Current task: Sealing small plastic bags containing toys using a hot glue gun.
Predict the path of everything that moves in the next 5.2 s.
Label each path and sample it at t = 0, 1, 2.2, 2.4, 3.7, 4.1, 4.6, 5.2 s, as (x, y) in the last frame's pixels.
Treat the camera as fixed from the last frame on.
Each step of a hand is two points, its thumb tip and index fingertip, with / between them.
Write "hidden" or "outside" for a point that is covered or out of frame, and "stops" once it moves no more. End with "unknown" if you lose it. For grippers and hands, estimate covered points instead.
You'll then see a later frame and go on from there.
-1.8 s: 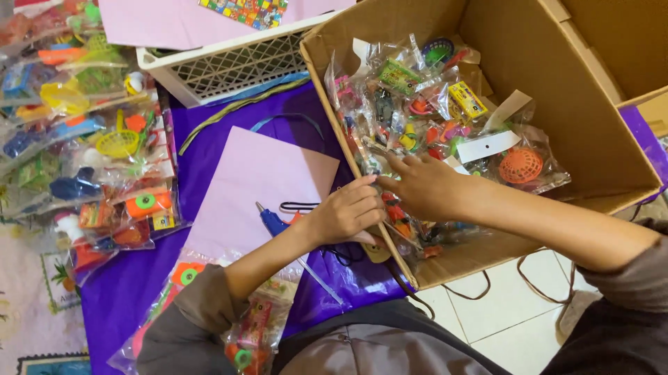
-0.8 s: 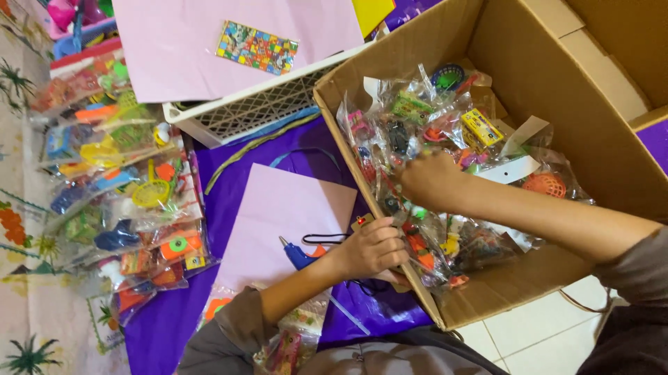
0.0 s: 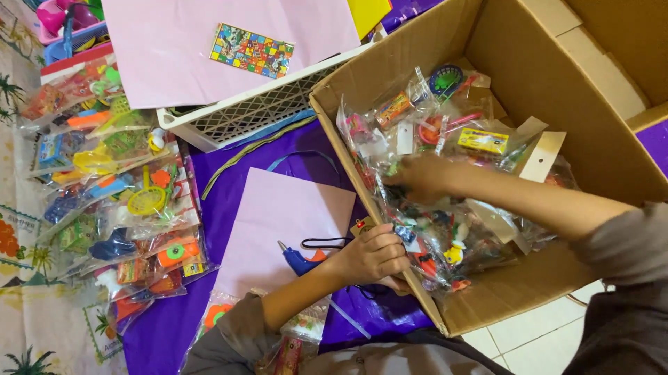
cardboard box of bagged toys: (491, 161) (492, 164) (486, 164) (390, 201) stops
bag with yellow toy box: (483, 141) (483, 141) (483, 141) (480, 171) (372, 302) (292, 340) outside outside
bag with green toy box: (395, 167) (415, 215) (420, 221) stops
left hand: (418, 283)/(406, 258) (415, 292)/(416, 260) (440, 297)/(431, 258) (451, 318)/(448, 258) (380, 294)/(360, 259) (289, 333)/(258, 301) outside outside
right hand: (409, 197)/(387, 186) (428, 250)/(403, 220) (489, 210)/(490, 197) (494, 198)/(488, 187) (416, 336)/(407, 271) (370, 334)/(349, 294) (308, 317)/(286, 327) (313, 347)/(278, 344)

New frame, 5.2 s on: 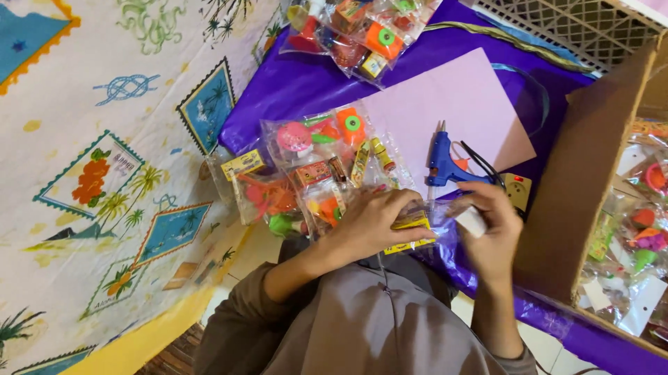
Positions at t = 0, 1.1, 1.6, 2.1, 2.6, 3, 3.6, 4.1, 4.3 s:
bag with yellow toy box: (410, 231) (469, 235) (451, 239) outside (653, 266) stops
left hand: (432, 240)/(421, 199) (429, 258)/(442, 226) (397, 247)/(391, 203) (503, 247)/(512, 246) (659, 289)/(659, 282) (644, 317)/(647, 311) (643, 315)/(640, 309) (659, 318)/(653, 315) (664, 317)/(663, 314)
right hand: (465, 218)/(458, 187) (511, 213)/(513, 188) (486, 209)/(485, 188) outside outside outside outside/(667, 361) outside outside

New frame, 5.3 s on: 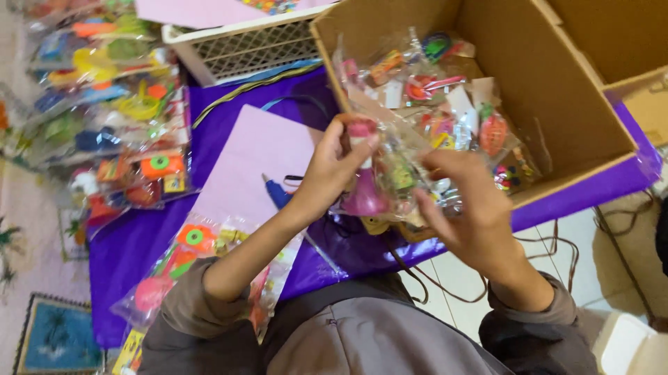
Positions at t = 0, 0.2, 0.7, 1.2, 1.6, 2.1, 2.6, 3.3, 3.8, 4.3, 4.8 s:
bag with pink toy horn: (365, 172) (341, 192) (287, 241) (273, 248) (255, 292) (152, 279) (178, 256) (182, 257) (178, 281) (201, 276) (208, 276)
blue hot glue gun: (278, 194) (278, 194) (278, 194) (278, 194) (278, 194) (278, 194) (284, 192) (249, 192) (225, 191) stops
left hand: (372, 144)/(371, 124) (360, 177)/(357, 148) (300, 222)/(308, 215) (291, 249)/(280, 218) (271, 261)/(274, 255) (130, 221)/(147, 222) (168, 209)/(177, 210) (175, 215)/(177, 203) (176, 235)/(186, 230) (199, 227)/(199, 216) (202, 226)/(201, 214)
right hand: (417, 189)/(428, 155) (396, 187)/(410, 142) (323, 207)/(311, 210) (289, 209)/(283, 212) (279, 246)/(268, 233) (310, 208)/(286, 192) (306, 199)/(283, 181) (233, 214)/(244, 207) (208, 215)/(224, 210) (214, 214)/(227, 210) (216, 214)/(227, 208)

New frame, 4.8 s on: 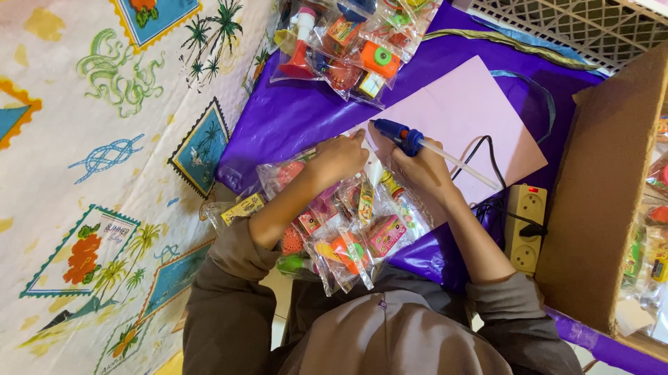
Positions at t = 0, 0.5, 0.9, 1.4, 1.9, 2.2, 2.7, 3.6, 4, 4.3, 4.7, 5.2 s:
bag with pink toy horn: (329, 193) (329, 193) (329, 193) (329, 193) (329, 194) (330, 194) (330, 194) (340, 174) (337, 173) stops
blue hot glue gun: (401, 136) (400, 137) (401, 137) (401, 136) (403, 138) (404, 138) (403, 121) (418, 120) (396, 125) stops
left hand: (362, 150)/(359, 136) (363, 148)/(359, 135) (363, 149)/(359, 135) (364, 150)/(359, 136) (363, 150)/(359, 135) (362, 150)/(359, 135) (362, 149)/(359, 134) (373, 123)/(374, 117) (367, 132)/(365, 131) (371, 136)/(361, 135) stops
right hand: (393, 153)/(399, 153) (390, 153)/(396, 153) (390, 153)/(397, 156) (394, 153)/(399, 156) (388, 154)/(385, 150) (391, 154)/(387, 145) (388, 140)/(413, 148) (392, 145)/(398, 142) (388, 145)/(395, 138) (389, 146)/(395, 138) (391, 145)/(397, 136) (385, 146)/(395, 137)

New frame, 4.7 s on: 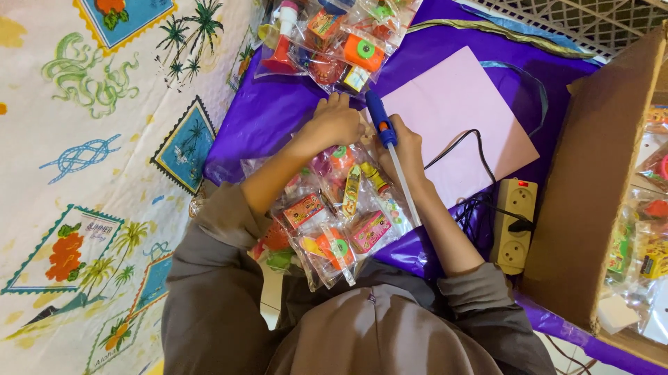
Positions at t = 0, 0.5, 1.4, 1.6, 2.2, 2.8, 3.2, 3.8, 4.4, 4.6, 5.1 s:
bag with pink toy horn: (324, 165) (324, 164) (327, 164) (326, 164) (325, 156) (322, 155) (317, 152) (319, 138) stops
blue hot glue gun: (380, 119) (381, 120) (423, 115) (425, 114) (423, 116) (457, 110) (438, 148) (398, 143) stops
left hand: (363, 128)/(347, 123) (362, 131)/(349, 124) (364, 137)/(349, 123) (363, 140)/(351, 123) (376, 143)/(360, 125) (375, 154)/(362, 135) (371, 127)/(359, 122) (373, 109)/(360, 113) stops
right hand: (377, 139)/(383, 129) (372, 141)/(381, 131) (406, 121)/(397, 133) (408, 123)/(398, 132) (404, 128)/(397, 134) (432, 119)/(438, 122) (421, 158)/(425, 169) (385, 157)/(398, 165) (380, 162)/(390, 164) (379, 162)/(389, 164) (386, 162)/(394, 165)

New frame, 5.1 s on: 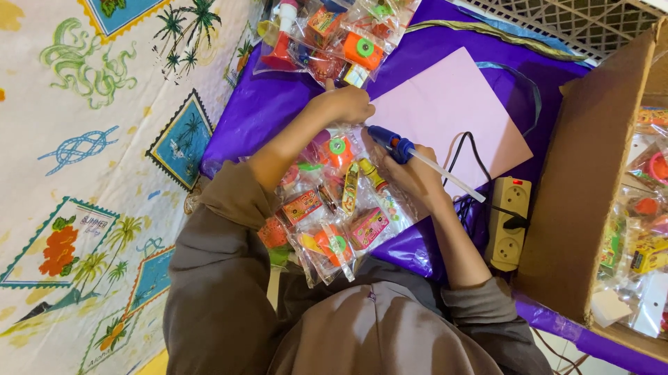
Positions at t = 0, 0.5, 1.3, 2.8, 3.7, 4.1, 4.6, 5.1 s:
bag with pink toy horn: (317, 140) (318, 140) (317, 147) (317, 155) stops
blue hot glue gun: (392, 144) (393, 146) (415, 135) (431, 149) (395, 149) stops
left hand: (370, 108)/(357, 111) (371, 109)/(358, 112) (375, 117)/(360, 118) (373, 145)/(359, 138) (368, 125)/(362, 125) stops
right hand: (383, 160)/(392, 164) (384, 162)/(395, 167) (406, 157)/(419, 168) (414, 163)/(431, 165) (383, 161)/(396, 165) (380, 165)/(395, 170) stops

